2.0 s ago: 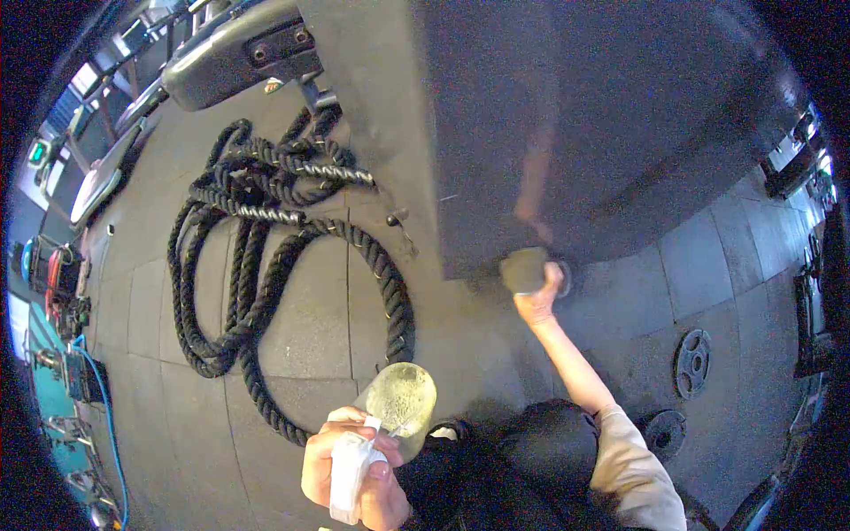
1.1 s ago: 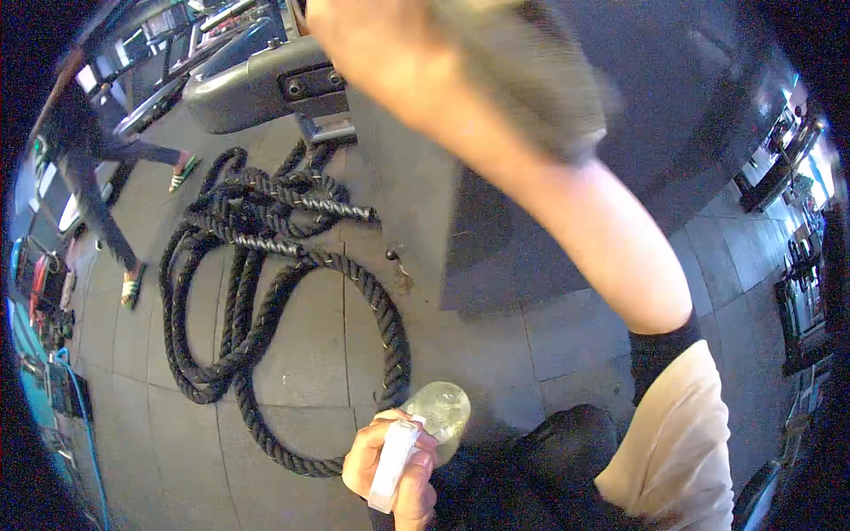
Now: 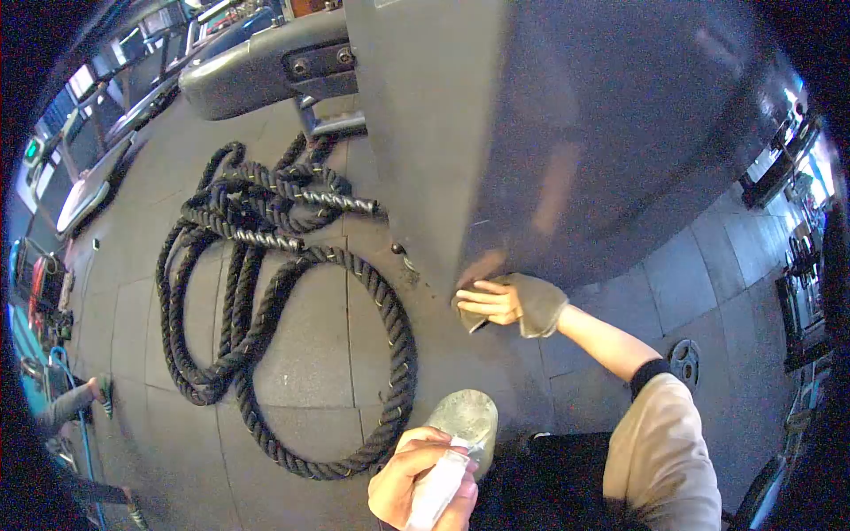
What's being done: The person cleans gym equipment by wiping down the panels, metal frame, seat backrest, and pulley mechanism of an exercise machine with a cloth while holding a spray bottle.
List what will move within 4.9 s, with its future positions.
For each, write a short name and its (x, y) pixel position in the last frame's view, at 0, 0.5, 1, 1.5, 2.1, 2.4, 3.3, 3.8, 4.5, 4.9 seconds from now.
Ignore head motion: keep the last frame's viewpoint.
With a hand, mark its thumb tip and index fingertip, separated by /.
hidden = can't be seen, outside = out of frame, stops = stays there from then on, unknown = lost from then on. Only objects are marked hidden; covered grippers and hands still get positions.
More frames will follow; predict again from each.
spray bottle with white trigger: (457, 442) (469, 427) (463, 437) (513, 411) (499, 422) (484, 435) (492, 447) (496, 426) (484, 441) (482, 456)
gray-green cleaning cloth: (523, 304) (539, 116) (540, 301) (473, 150) (701, 201) (696, 199) (520, 291) (613, 254) (664, 257) (600, 281)
left hand: (468, 477)/(450, 451) (477, 460)/(450, 433) (470, 466)/(447, 439) (510, 423)/(496, 400) (498, 437)/(482, 412) (483, 456)/(466, 431) (497, 466)/(482, 445) (506, 453)/(486, 427) (491, 474)/(472, 446) (492, 483)/(469, 456)
right hand: (498, 319)/(496, 311) (542, 153)/(558, 100) (500, 324)/(480, 314) (488, 195)/(500, 161) (719, 183)/(734, 188) (722, 183)/(736, 187) (490, 312)/(467, 302) (612, 244)/(627, 231) (685, 229)/(684, 220) (630, 261)/(621, 255)

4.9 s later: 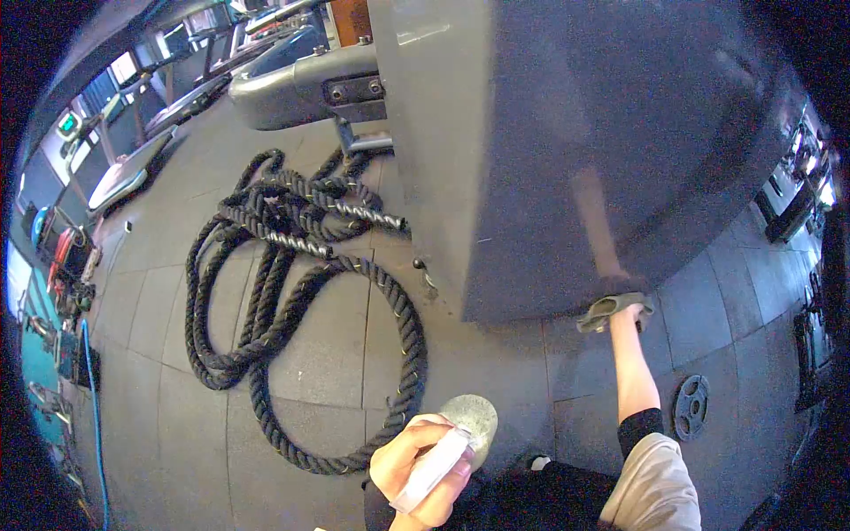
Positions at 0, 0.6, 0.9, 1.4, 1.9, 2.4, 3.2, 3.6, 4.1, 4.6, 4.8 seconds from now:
spray bottle with white trigger: (458, 437) (470, 440) (465, 440) (468, 444) (449, 452) (464, 444) (460, 451) (459, 441) (469, 439) (451, 458) (474, 441)
gray-green cleaning cloth: (611, 309) (509, 327) (494, 328) (569, 320) (521, 326) (483, 331) (633, 302) (722, 242) (501, 286) (580, 320) (587, 285)
left hand: (463, 461)/(448, 436) (484, 466)/(464, 443) (479, 469)/(463, 445) (483, 470)/(467, 446) (462, 481)/(447, 457) (476, 479)/(457, 453) (467, 488)/(450, 461) (470, 473)/(450, 449) (482, 470)/(462, 447) (455, 496)/(443, 467) (478, 476)/(465, 447)
right hand: (641, 291)/(634, 285) (532, 310)/(509, 306) (506, 303)/(490, 306) (597, 299)/(578, 294) (547, 311)/(532, 302) (502, 310)/(484, 306) (651, 283)/(653, 289) (701, 246)/(711, 251) (479, 308)/(467, 287) (568, 323)/(567, 310) (582, 281)/(575, 260)

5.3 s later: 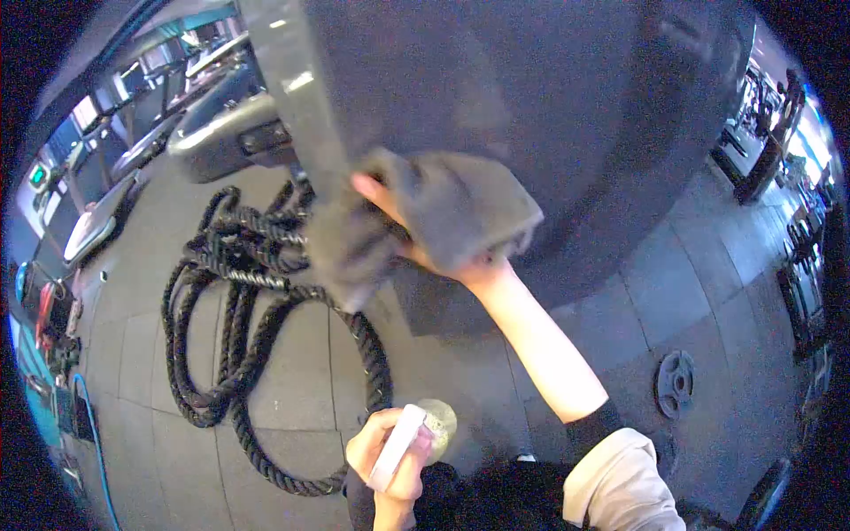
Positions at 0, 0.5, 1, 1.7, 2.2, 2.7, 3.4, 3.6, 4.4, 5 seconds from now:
spray bottle with white trigger: (421, 430) (428, 397) (429, 358) (518, 260) (513, 283) (545, 326) (491, 324) (536, 332) (692, 469) hidden
gray-green cleaning cloth: (425, 219) (713, 85) (680, 93) (660, 275) hidden hidden hidden outside hidden hidden
left hand: (420, 437)/(414, 420) (427, 385)/(425, 376) (421, 345)/(419, 340) (511, 243)/(517, 235) (502, 257)/(508, 250) (552, 307)/(546, 294) (508, 326)/(509, 318) (575, 324)/(568, 318) (685, 510)/(664, 488) unknown
right hand: (401, 239)/(361, 168) (676, 88)/(690, 77) (662, 63)/(664, 47) (687, 252)/(675, 252) unknown

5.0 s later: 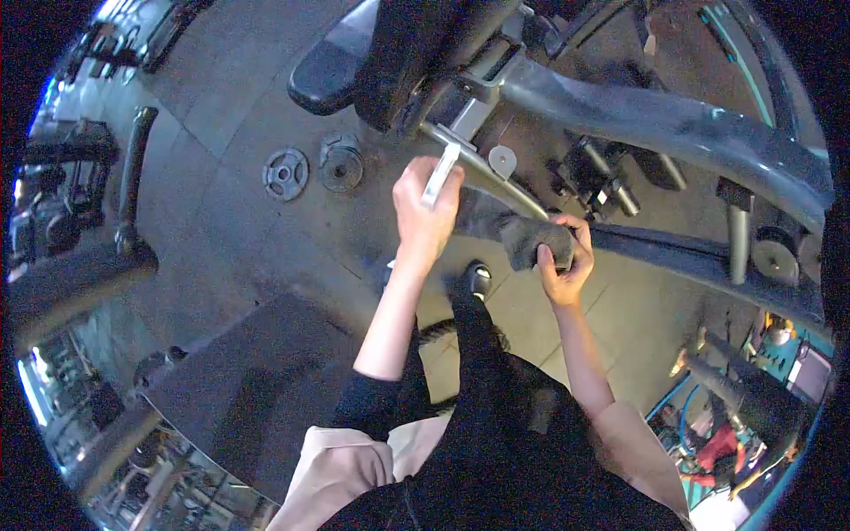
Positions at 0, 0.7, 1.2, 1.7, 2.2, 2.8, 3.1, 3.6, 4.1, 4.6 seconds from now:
spray bottle with white trigger: (440, 179) (421, 129) (435, 146) (375, 193) (352, 226) (365, 224) (357, 230) (351, 235) (347, 239) (356, 236)
gray-green cleaning cloth: (534, 243) (492, 238) (505, 184) (471, 83) (496, 136) (460, 85) (452, 107) (455, 87) (462, 130) (475, 97)
left hand: (453, 176)/(445, 178) (438, 126)/(428, 120) (447, 146)/(438, 143) (386, 191)/(380, 188) (362, 223)/(359, 221) (375, 223)/(373, 219) (368, 227)/(365, 225) (360, 233)/(358, 230) (355, 237)/(353, 233) (366, 233)/(364, 229)
right hand: (538, 251)/(546, 241) (526, 244)/(518, 229) (507, 203)/(510, 200) (474, 90)/(484, 88) (535, 45)/(556, 53) (453, 97)/(469, 98) (451, 86)/(460, 72) (456, 102)/(451, 78) (494, 110)/(491, 82) (487, 110)/(475, 89)

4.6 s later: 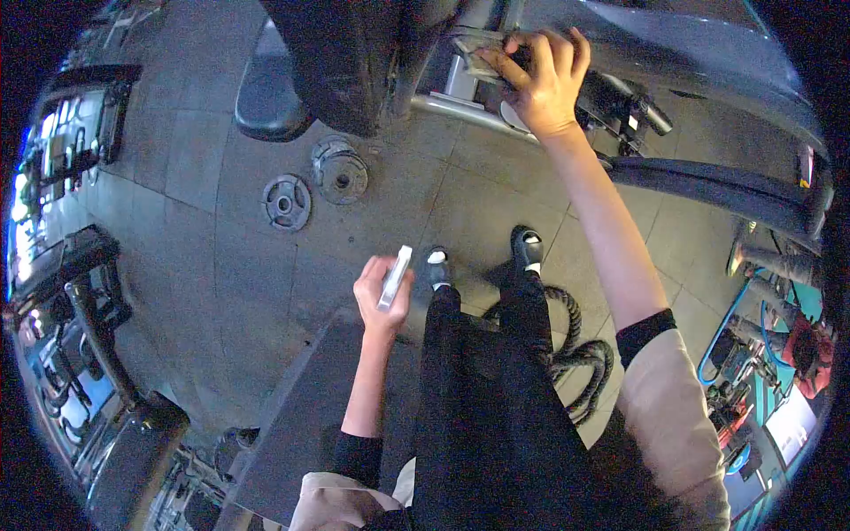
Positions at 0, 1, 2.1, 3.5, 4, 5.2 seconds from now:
spray bottle with white trigger: (394, 280) (434, 101) (415, 161) (435, 192) (438, 191) (444, 197)
gray-green cleaning cloth: (486, 58) (500, 73) (484, 108) (475, 137) (486, 107) (504, 115)
left hand: (405, 273)/(400, 268) (453, 88)/(448, 78) (422, 149)/(420, 149) (442, 190)/(436, 186) (444, 190)/(439, 187) (451, 194)/(446, 189)
right hand: (506, 71)/(485, 48) (521, 47)/(525, 34) (495, 38)/(491, 26) (504, 84)/(494, 80) (466, 53)/(442, 43) (506, 72)/(492, 62)

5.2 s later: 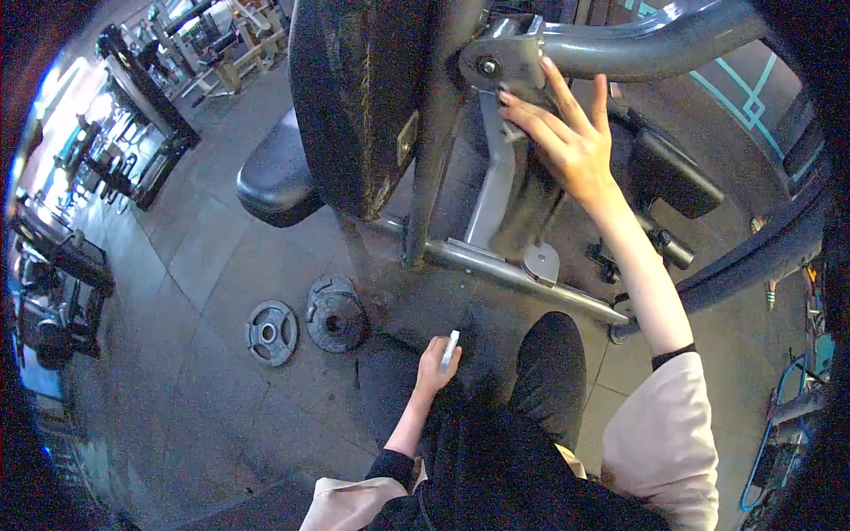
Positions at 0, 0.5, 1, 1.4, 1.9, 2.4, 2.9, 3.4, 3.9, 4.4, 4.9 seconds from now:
spray bottle with white trigger: (449, 352) (454, 277) (431, 277) (425, 271) (461, 290) (432, 272) (437, 120) (451, 149) (427, 204) (428, 322) (424, 349)
gray-green cleaning cloth: (529, 186) (498, 267) (472, 268) (467, 269) (502, 307) (475, 277) (514, 301) (560, 234) (595, 110) (511, 131) (494, 119)
left hand: (458, 349)/(452, 342) (479, 277)/(469, 256) (457, 259)/(445, 253) (450, 257)/(435, 245) (485, 282)/(477, 274) (453, 250)/(441, 242) (466, 98)/(445, 119) (471, 134)/(461, 135) (443, 188)/(431, 192) (433, 302)/(425, 303) (423, 337)/(419, 330)
right hand: (527, 128)/(511, 110) (523, 206)/(506, 189) (484, 278)/(487, 247) (505, 262)/(502, 242) (498, 272)/(500, 237) (497, 277)/(501, 279) (551, 248)/(534, 240) (627, 228)/(606, 199) (463, 52)/(508, 19) (476, 53)/(483, 30) (461, 60)/(470, 31)

